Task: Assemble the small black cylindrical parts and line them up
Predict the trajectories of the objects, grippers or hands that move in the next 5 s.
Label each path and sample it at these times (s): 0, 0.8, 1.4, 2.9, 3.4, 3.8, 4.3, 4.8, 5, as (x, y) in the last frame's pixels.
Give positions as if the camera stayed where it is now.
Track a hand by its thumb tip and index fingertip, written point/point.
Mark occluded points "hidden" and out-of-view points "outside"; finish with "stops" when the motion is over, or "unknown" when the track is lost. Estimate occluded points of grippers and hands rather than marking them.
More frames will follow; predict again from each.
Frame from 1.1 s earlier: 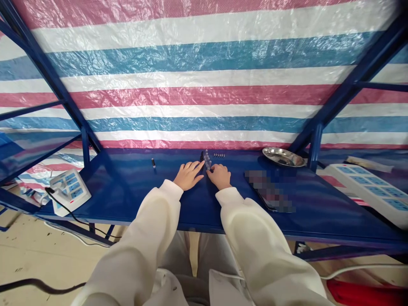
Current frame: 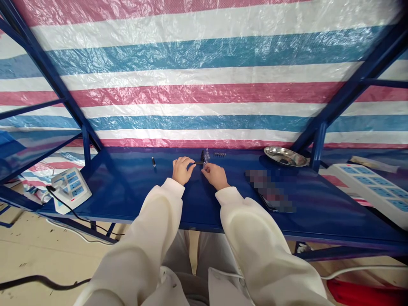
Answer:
small black cylinder: (193, 164) (194, 164) (196, 166) (161, 160) (158, 161) stops
small clear cap: (204, 166) (202, 166) (201, 169) (162, 164) (158, 165) stops
left hand: (195, 164)/(195, 164) (195, 163)/(195, 164) (199, 166)/(201, 165) (158, 155)/(160, 156) (156, 158)/(158, 159) stops
right hand: (203, 170)/(204, 171) (203, 171)/(203, 172) (203, 171)/(203, 172) (194, 174)/(193, 174) (194, 174)/(193, 175) (194, 174)/(193, 175) (195, 174)/(193, 175) (197, 171)/(196, 172) (203, 168)/(204, 171)

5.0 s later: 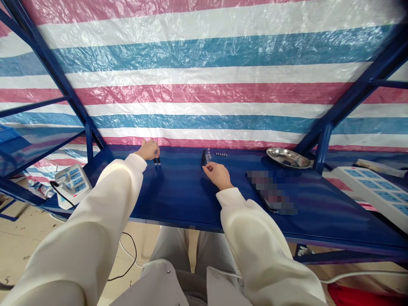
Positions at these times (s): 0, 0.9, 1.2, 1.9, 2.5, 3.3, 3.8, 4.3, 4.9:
small black cylinder: hidden hidden (202, 159) (192, 162) stops
small clear cap: hidden (210, 164) (210, 164) (209, 163) (208, 163) (202, 165) (199, 166) stops
left hand: (158, 157)/(158, 157) (203, 171)/(207, 158) (199, 165)/(202, 163) (193, 163)/(194, 164) (191, 163)/(192, 164) (192, 161)/(192, 163) (194, 164)/(199, 162) (194, 165)/(198, 159) (192, 164)/(197, 158)

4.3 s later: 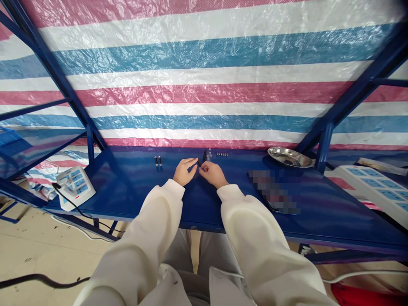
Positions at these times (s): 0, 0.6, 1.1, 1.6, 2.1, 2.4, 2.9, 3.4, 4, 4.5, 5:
small black cylinder: (196, 164) (195, 162) (195, 162) (195, 163) (193, 161) (194, 165) (193, 165) (165, 159) stops
small clear cap: (199, 167) (198, 166) (199, 166) (198, 167) (198, 167) (199, 169) (197, 168) (166, 163) stops
left hand: (196, 165)/(200, 160) (193, 164)/(198, 159) (193, 164)/(198, 158) (191, 165)/(197, 160) (190, 162)/(193, 158) (194, 164)/(195, 163) (193, 164)/(193, 164) (163, 156)/(165, 156) (160, 157)/(164, 157) (162, 157)/(164, 158) (178, 155)/(180, 154)
right hand: (200, 169)/(201, 170) (200, 168)/(201, 170) (200, 168)/(202, 170) (199, 169)/(202, 171) (198, 169)/(200, 170) (199, 171)/(200, 172) (195, 170)/(195, 169) (196, 170)/(195, 170) (196, 170)/(195, 171) (197, 169)/(196, 170) (209, 167)/(208, 169)

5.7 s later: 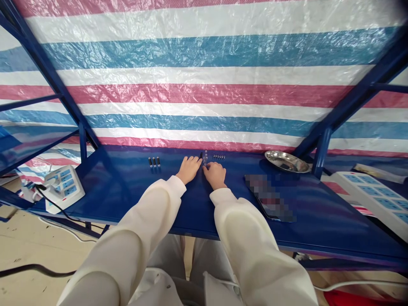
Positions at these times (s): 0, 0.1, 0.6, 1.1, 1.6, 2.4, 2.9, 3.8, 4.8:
small black cylinder: (201, 158) (201, 158) (187, 162) (189, 163) (189, 162) (190, 160) (192, 164) (191, 168) (166, 159)
small clear cap: (205, 162) (205, 163) (205, 163) (200, 160) (197, 162) (196, 164) (195, 166) (194, 170) (166, 163)
left hand: (198, 165)/(202, 161) (198, 164)/(199, 164) (187, 164)/(187, 163) (188, 164)/(188, 164) (188, 163)/(187, 162) (190, 164)/(192, 158) (191, 165)/(194, 162) (195, 169)/(194, 168) (165, 157)/(165, 155)
right hand: (205, 166)/(207, 167) (205, 166)/(207, 166) (205, 166)/(206, 167) (201, 165)/(201, 167) (198, 168)/(198, 170) (197, 169)/(198, 171) (196, 169)/(197, 171) (194, 171)/(197, 175) (192, 172)/(190, 169)

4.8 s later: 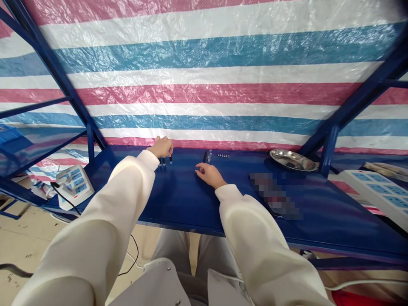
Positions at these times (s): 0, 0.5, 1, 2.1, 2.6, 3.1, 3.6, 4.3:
small black cylinder: hidden hidden hidden (205, 155) (206, 156) (194, 160) stops
small clear cap: hidden hidden hidden (210, 155) (210, 155) (210, 155) (209, 156) (201, 159)
left hand: (170, 156)/(170, 154) (166, 159)/(166, 157) (167, 158)/(167, 157) (199, 165)/(205, 153) (202, 161)/(206, 156) (195, 163)/(194, 162) (192, 162)/(192, 163) (189, 160)/(189, 160)
right hand: (196, 171)/(195, 168) (197, 172)/(195, 169) (197, 171)/(195, 169) (206, 168)/(206, 162) (205, 167)/(206, 162) (203, 166)/(206, 159) (204, 165)/(204, 160) (208, 156)/(204, 158)

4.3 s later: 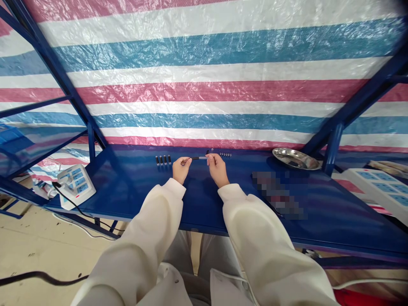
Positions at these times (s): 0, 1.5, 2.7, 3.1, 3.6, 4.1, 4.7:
small black cylinder: (195, 158) (177, 158) (174, 159) stops
small clear cap: (203, 158) (178, 162) (174, 163) stops
small black cylinder: hidden (208, 154) (208, 154) (208, 154) (208, 154) (207, 153) (197, 158)
left hand: (191, 159)/(191, 159) (174, 154)/(175, 155) (171, 155)/(173, 156) (172, 156)/(174, 154) (201, 162)/(206, 150) (204, 159)/(208, 149) (201, 158)/(200, 160)
right hand: (210, 155)/(206, 157) (202, 163)/(197, 162) (200, 165)/(196, 163) (201, 165)/(197, 162) (209, 167)/(211, 157) (211, 166)/(211, 158) (206, 162)/(209, 156)

